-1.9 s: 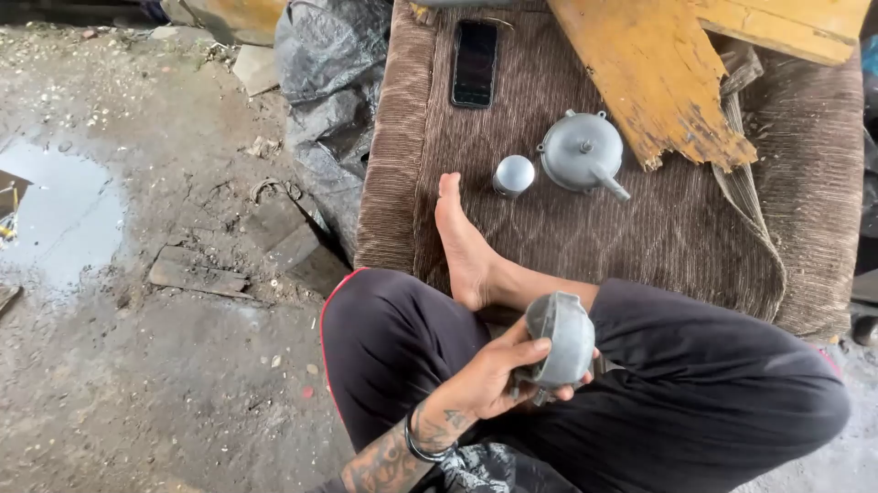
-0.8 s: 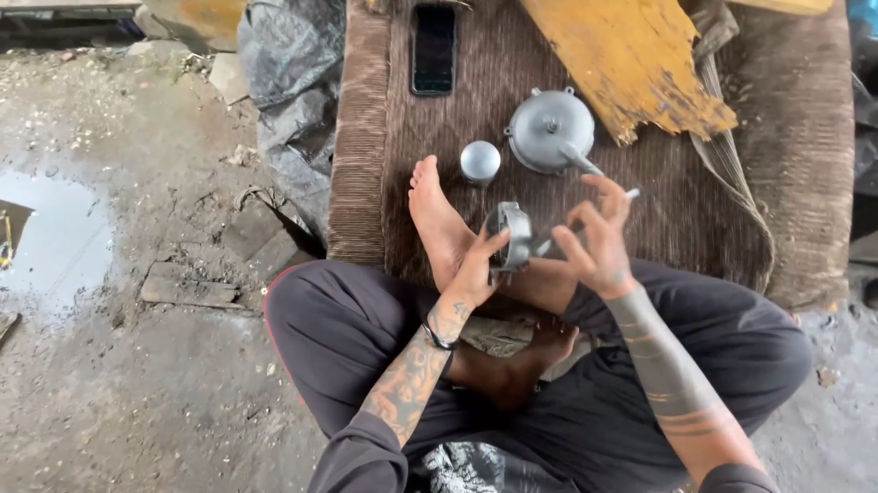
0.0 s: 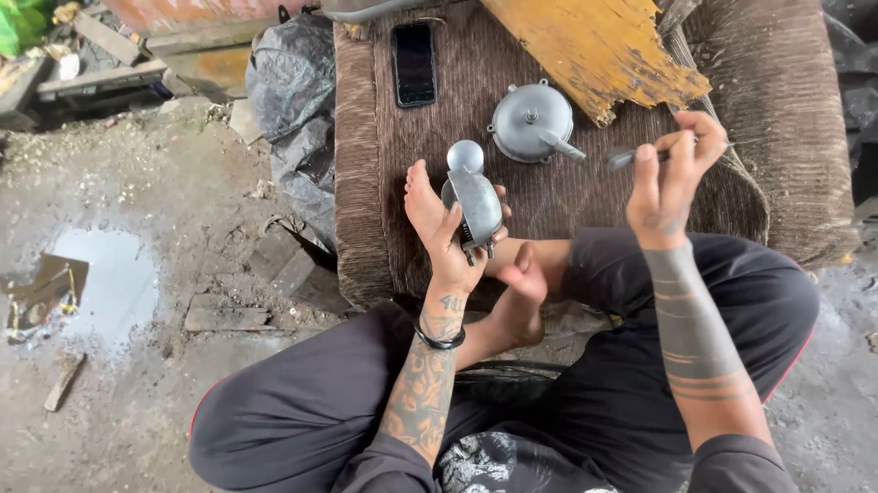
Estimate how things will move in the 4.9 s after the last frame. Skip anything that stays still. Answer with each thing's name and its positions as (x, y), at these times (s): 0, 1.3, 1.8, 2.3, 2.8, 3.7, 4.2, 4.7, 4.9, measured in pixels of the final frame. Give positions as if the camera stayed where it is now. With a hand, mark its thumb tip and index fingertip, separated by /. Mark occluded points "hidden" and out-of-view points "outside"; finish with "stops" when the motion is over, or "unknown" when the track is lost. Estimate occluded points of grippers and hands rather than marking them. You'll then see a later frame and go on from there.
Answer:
gray bowl-shaped metal casing: (475, 208) (497, 204) (512, 210) (514, 213) (515, 217) (508, 213) stops
slim metal file: (665, 152) (567, 187) (563, 207) (559, 211) (566, 206) (573, 193) (571, 197) stops
left hand: (460, 209)/(426, 157) (481, 191)/(435, 160) (504, 191)/(505, 184) (509, 187)/(507, 182) (512, 190)/(510, 183) (509, 189)/(501, 181) (508, 189)/(498, 182) (485, 179)/(436, 154) (488, 204)/(437, 162)
right hand: (646, 146)/(652, 154) (532, 194)/(552, 196) (535, 214)/(549, 214) (531, 214)/(547, 219) (538, 212)/(550, 217) (553, 188)/(562, 200) (552, 187)/(560, 203) (544, 203)/(555, 219) (541, 207)/(555, 217)

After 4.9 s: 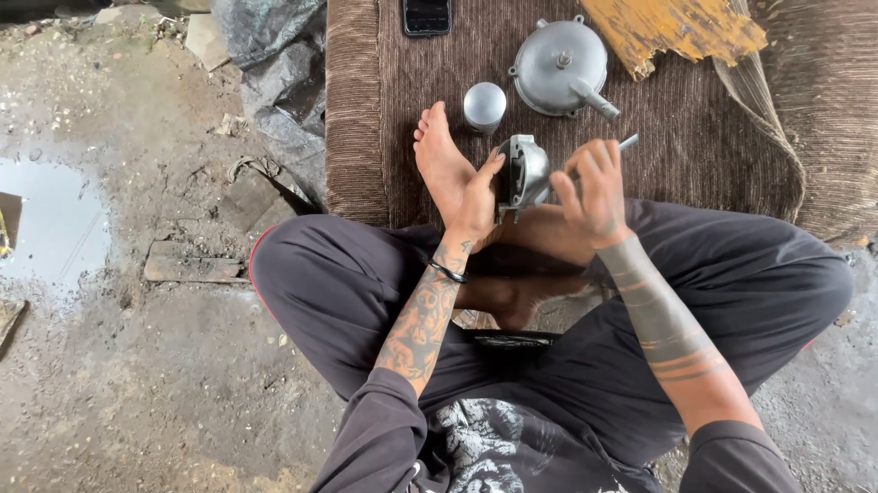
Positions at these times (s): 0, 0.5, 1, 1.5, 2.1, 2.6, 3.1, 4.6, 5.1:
gray bowl-shaped metal casing: (525, 173) (526, 168) (520, 178) (527, 179) (535, 193) (534, 201) (537, 200) (535, 186) (533, 184)
slim metal file: (587, 166) (597, 154) (591, 164) (590, 169) (600, 167) (602, 164) (612, 161) (603, 160) (595, 174)
left hand: (499, 163)/(445, 108) (499, 145)/(442, 99) (506, 148)/(433, 107) (528, 153)/(517, 135) (537, 174)/(525, 159) (523, 173)/(530, 164) (526, 169)/(543, 165) (545, 148)/(533, 144) (550, 149)/(533, 145)
right hand: (557, 170)/(568, 181) (570, 149)/(580, 165) (570, 153)/(581, 171) (566, 162)/(577, 181) (593, 147)/(588, 175) (583, 148)/(588, 174) (604, 140)/(599, 169) (569, 152)/(580, 166) (541, 189)/(567, 185)

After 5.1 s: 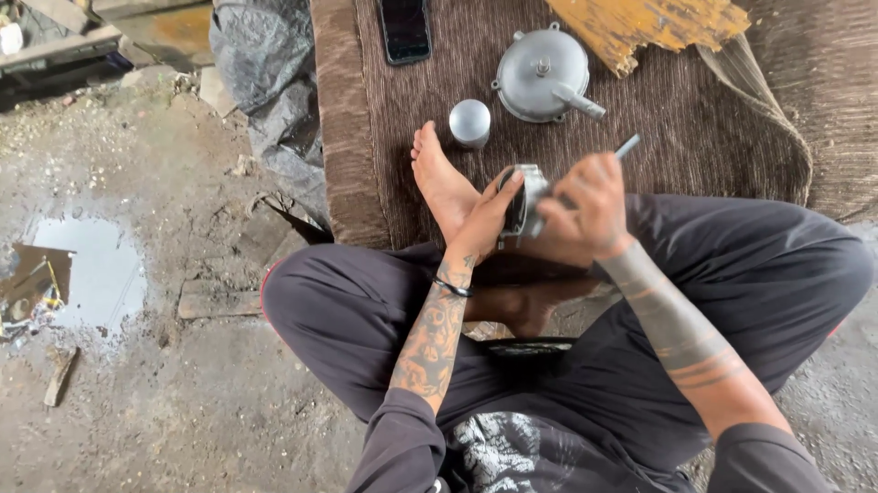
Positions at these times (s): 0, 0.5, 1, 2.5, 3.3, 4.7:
gray bowl-shaped metal casing: (524, 201) (523, 197) (522, 198) (545, 233) (539, 230) (533, 215)
slim metal file: (586, 185) (585, 185) (578, 190) (617, 211) (658, 191) (615, 181)
left hand: (533, 167)/(522, 161) (534, 174)/(514, 162) (534, 175)/(514, 161) (540, 211)/(535, 183) (545, 204)/(543, 209) (539, 187)/(528, 174)
right hand: (532, 206)/(559, 197) (527, 211)/(572, 193) (520, 229)/(566, 202) (574, 262)/(608, 222) (622, 169)/(645, 196) (578, 170)/(603, 189)

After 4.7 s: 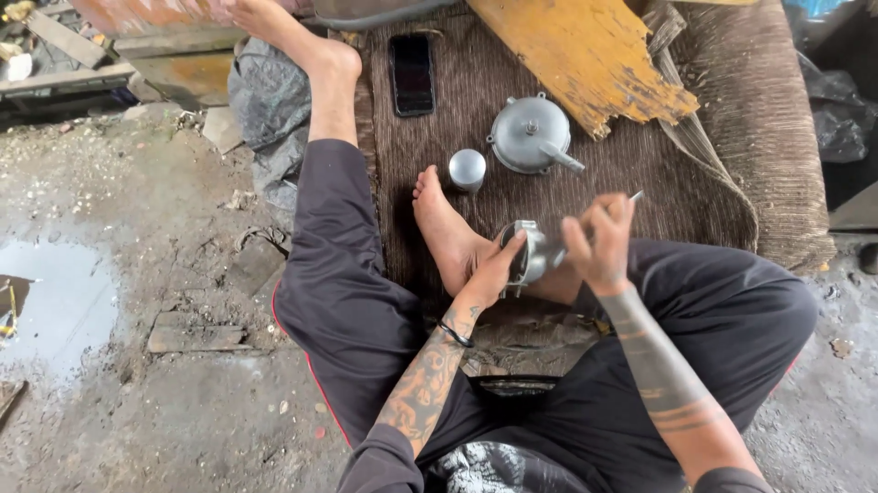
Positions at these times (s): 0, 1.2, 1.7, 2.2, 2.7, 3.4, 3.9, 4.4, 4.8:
slim metal file: (597, 229) (565, 239) (577, 238) (579, 238) (579, 233) (572, 239) stops
left hand: (534, 227)/(522, 219) (530, 237)/(531, 226) (532, 236)/(534, 224) (531, 239)/(535, 227) (531, 238)/(533, 227) (531, 237)/(533, 227) (528, 238)/(532, 227) (530, 239)/(529, 228) (531, 241)/(536, 231)
right hand: (565, 217)/(587, 235) (529, 239)/(556, 252) (543, 229)/(561, 250) (547, 227)/(559, 248) (555, 217)/(561, 238) (555, 221)/(556, 243) stops

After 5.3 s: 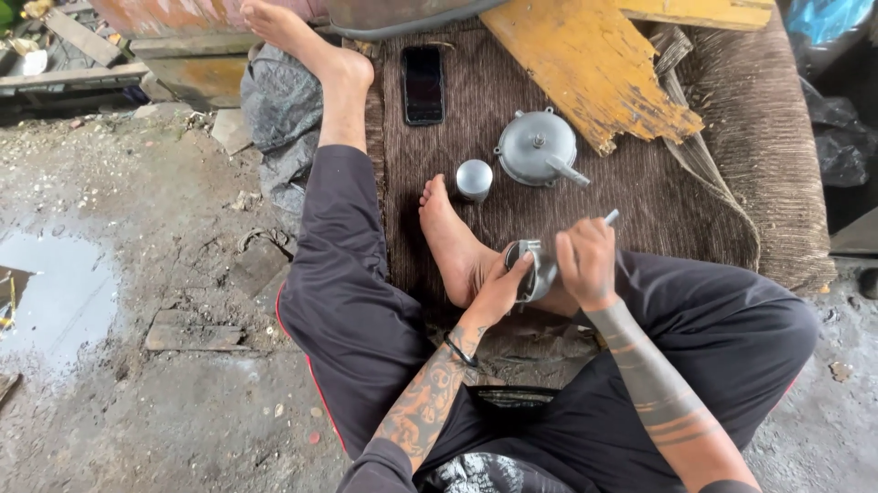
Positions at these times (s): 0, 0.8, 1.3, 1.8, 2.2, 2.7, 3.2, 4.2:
right hand: (560, 231)/(564, 256) (548, 243)/(555, 265) (546, 244)/(554, 266) (557, 241)/(561, 264) (567, 229)/(566, 256) (566, 232)/(567, 255) (552, 245)/(560, 268) (546, 249)/(555, 269)

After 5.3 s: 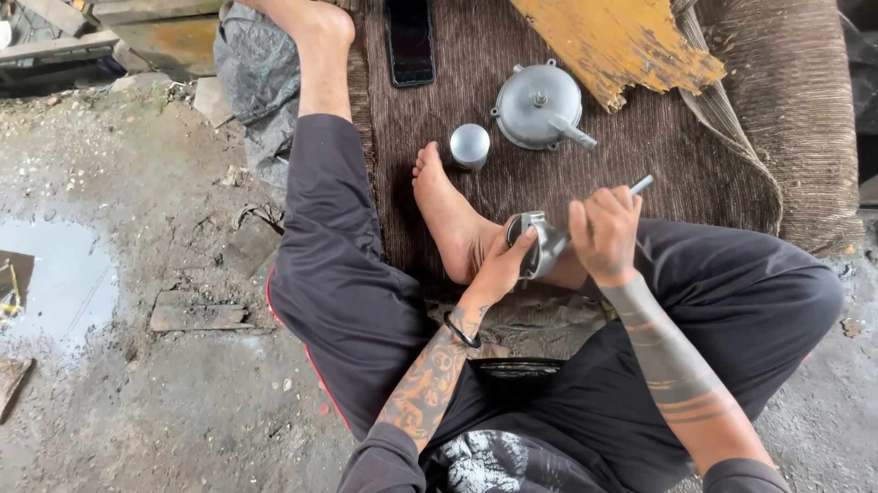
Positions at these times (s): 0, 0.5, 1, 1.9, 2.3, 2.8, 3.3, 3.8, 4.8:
slim metal file: (601, 216) (588, 228) (606, 214) (592, 223) (603, 213) (585, 228) (596, 217) (585, 225) (580, 229)
right hand: (575, 199)/(578, 224) (557, 216)/(565, 239) (574, 202)/(583, 225) (566, 209)/(569, 233) (577, 196)/(581, 222) (549, 222)/(564, 241) (571, 203)/(578, 226) (549, 216)/(563, 238) (543, 223)/(561, 248)

